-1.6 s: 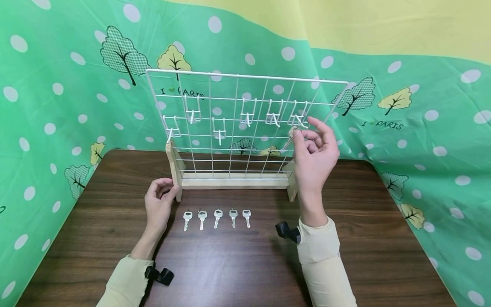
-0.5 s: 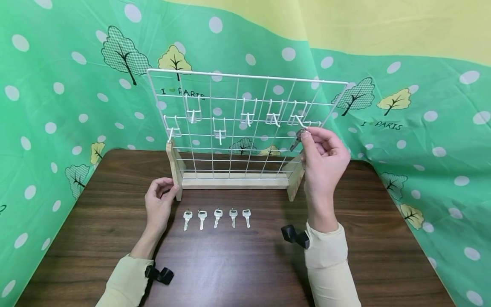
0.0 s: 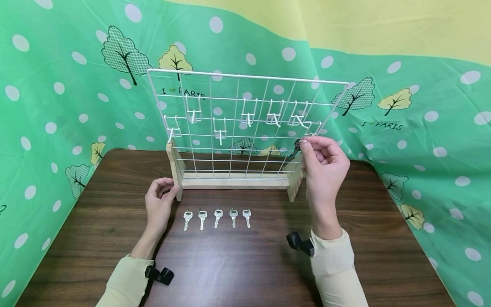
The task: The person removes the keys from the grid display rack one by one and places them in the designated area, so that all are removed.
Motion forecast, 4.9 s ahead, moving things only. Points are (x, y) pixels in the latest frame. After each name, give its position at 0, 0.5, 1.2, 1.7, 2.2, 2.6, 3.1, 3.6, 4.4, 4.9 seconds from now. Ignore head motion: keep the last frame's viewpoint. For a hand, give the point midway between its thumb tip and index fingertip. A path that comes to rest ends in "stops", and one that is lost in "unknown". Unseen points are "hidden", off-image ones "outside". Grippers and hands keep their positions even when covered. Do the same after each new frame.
silver key with small ring: (296, 148) (285, 166) (275, 188) (271, 200) (264, 210) (262, 214) (261, 216) stops
right hand: (311, 140) (301, 160) (289, 184) (283, 195) (274, 204) (271, 208) (271, 209) (270, 210) (273, 206) (283, 191)

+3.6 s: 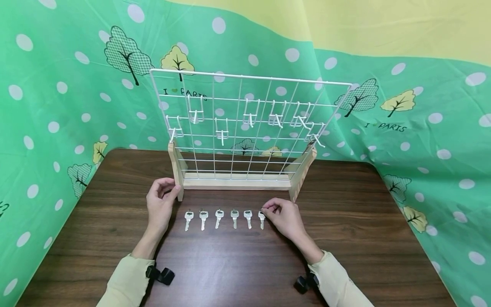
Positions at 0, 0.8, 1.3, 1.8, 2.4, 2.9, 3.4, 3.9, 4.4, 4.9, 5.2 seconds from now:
silver key with small ring: (309, 148) (309, 148) (309, 148) (309, 148) (309, 148) (309, 146) (311, 149) (312, 151) (315, 154) (319, 159) (322, 162)
right hand: (271, 211) (274, 207) (285, 192) (300, 175) (322, 150) (321, 140) (323, 141) (325, 144) (330, 146) (336, 148) (338, 152)

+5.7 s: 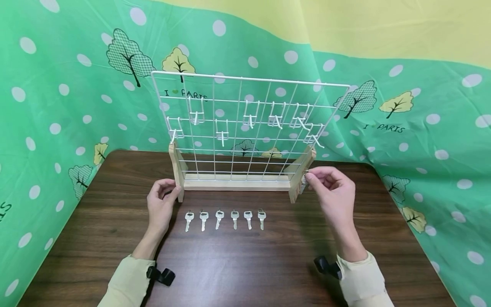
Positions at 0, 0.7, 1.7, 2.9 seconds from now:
silver key with small ring: (304, 182) (287, 203) (277, 215) (275, 219)
right hand: (317, 174) (298, 196) (286, 210) (284, 213)

